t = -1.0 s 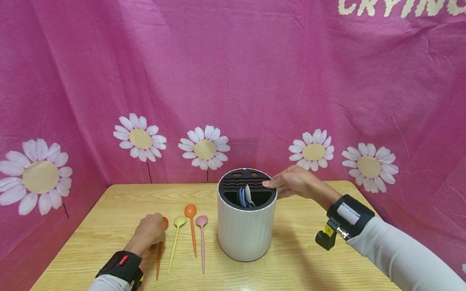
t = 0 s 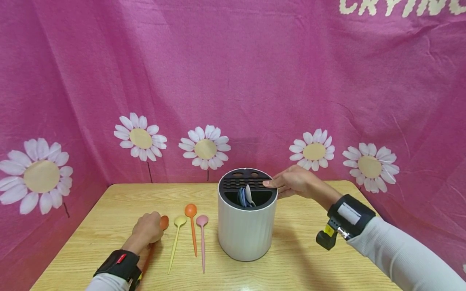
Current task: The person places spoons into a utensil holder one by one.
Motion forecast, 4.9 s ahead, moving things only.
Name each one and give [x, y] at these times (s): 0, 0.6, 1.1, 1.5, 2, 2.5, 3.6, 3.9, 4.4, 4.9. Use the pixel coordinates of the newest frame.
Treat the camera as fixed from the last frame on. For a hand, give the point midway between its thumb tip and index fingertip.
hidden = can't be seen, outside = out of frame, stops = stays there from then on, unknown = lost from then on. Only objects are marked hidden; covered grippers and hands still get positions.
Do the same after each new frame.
dark orange plastic spoon: [152, 246] [152, 234] [163, 216] [173, 204] [197, 177] [215, 162] [235, 166] [237, 171] [236, 178] [237, 176]
left hand: [164, 225] [165, 217] [172, 204] [182, 191] [206, 171] [225, 157] [240, 162] [240, 171] [237, 183] [237, 187]

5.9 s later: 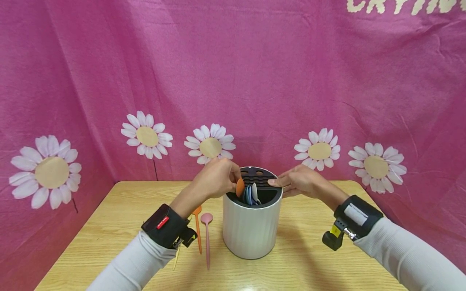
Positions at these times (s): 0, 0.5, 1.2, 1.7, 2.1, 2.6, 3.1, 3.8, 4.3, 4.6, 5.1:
yellow plastic spoon: [177, 255] [177, 255] [177, 255] [177, 255] [177, 255] [177, 255] [177, 255] [183, 235] stops
left hand: [240, 183] [240, 184] [236, 176] [222, 172] [209, 180] [195, 201] [190, 218] [188, 225] stops

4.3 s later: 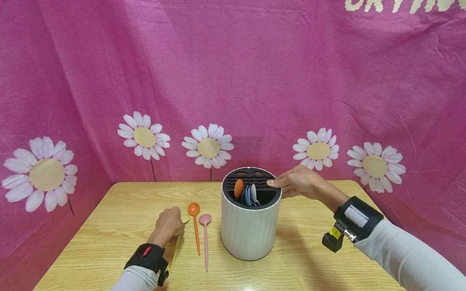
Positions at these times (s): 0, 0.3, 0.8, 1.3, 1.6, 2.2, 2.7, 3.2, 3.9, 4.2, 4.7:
yellow plastic spoon: [177, 240] [177, 240] [175, 241] [173, 241] [173, 240] [170, 236] [172, 231] [180, 214] [205, 194] [210, 190] [226, 170]
left hand: [185, 225] [186, 223] [186, 223] [184, 223] [183, 223] [181, 218] [181, 211] [191, 200] [214, 183] [219, 177] [234, 161]

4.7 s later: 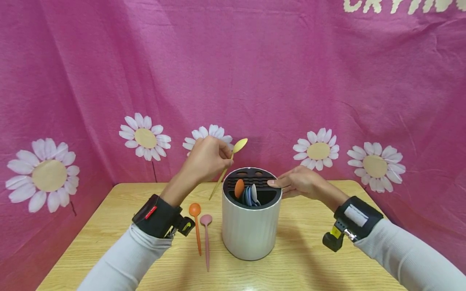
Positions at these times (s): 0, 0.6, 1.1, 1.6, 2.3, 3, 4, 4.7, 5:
yellow plastic spoon: [226, 168] [238, 157] [236, 158] [239, 166] [236, 172] [233, 178] [235, 181] [240, 187] [240, 193]
left hand: [234, 161] [242, 149] [240, 152] [242, 162] [240, 178] [238, 182] [238, 189] [236, 189] [233, 188]

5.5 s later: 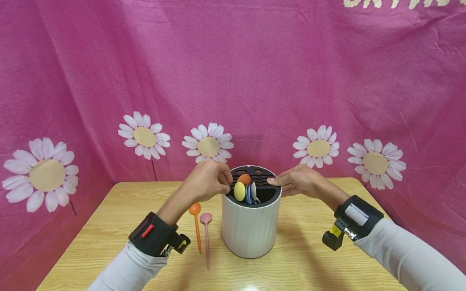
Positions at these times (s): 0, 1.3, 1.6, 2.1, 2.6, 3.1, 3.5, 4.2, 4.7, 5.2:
bright orange plastic spoon: [197, 226] [197, 226] [197, 226] [198, 226] [198, 227] [195, 228] [189, 230] [185, 232] stops
left hand: [233, 186] [202, 195] [199, 206] [198, 214] [199, 215] [196, 216] stops

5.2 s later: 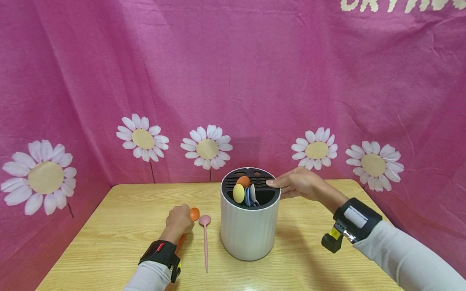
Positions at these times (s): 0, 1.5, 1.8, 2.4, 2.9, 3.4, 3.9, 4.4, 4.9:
bright orange plastic spoon: [183, 235] [195, 202] [200, 196] [214, 178] [228, 164] [240, 158] [240, 166] [238, 170] [234, 174]
left hand: [193, 217] [203, 194] [208, 189] [221, 172] [234, 160] [245, 153] [244, 164] [239, 176] [236, 183]

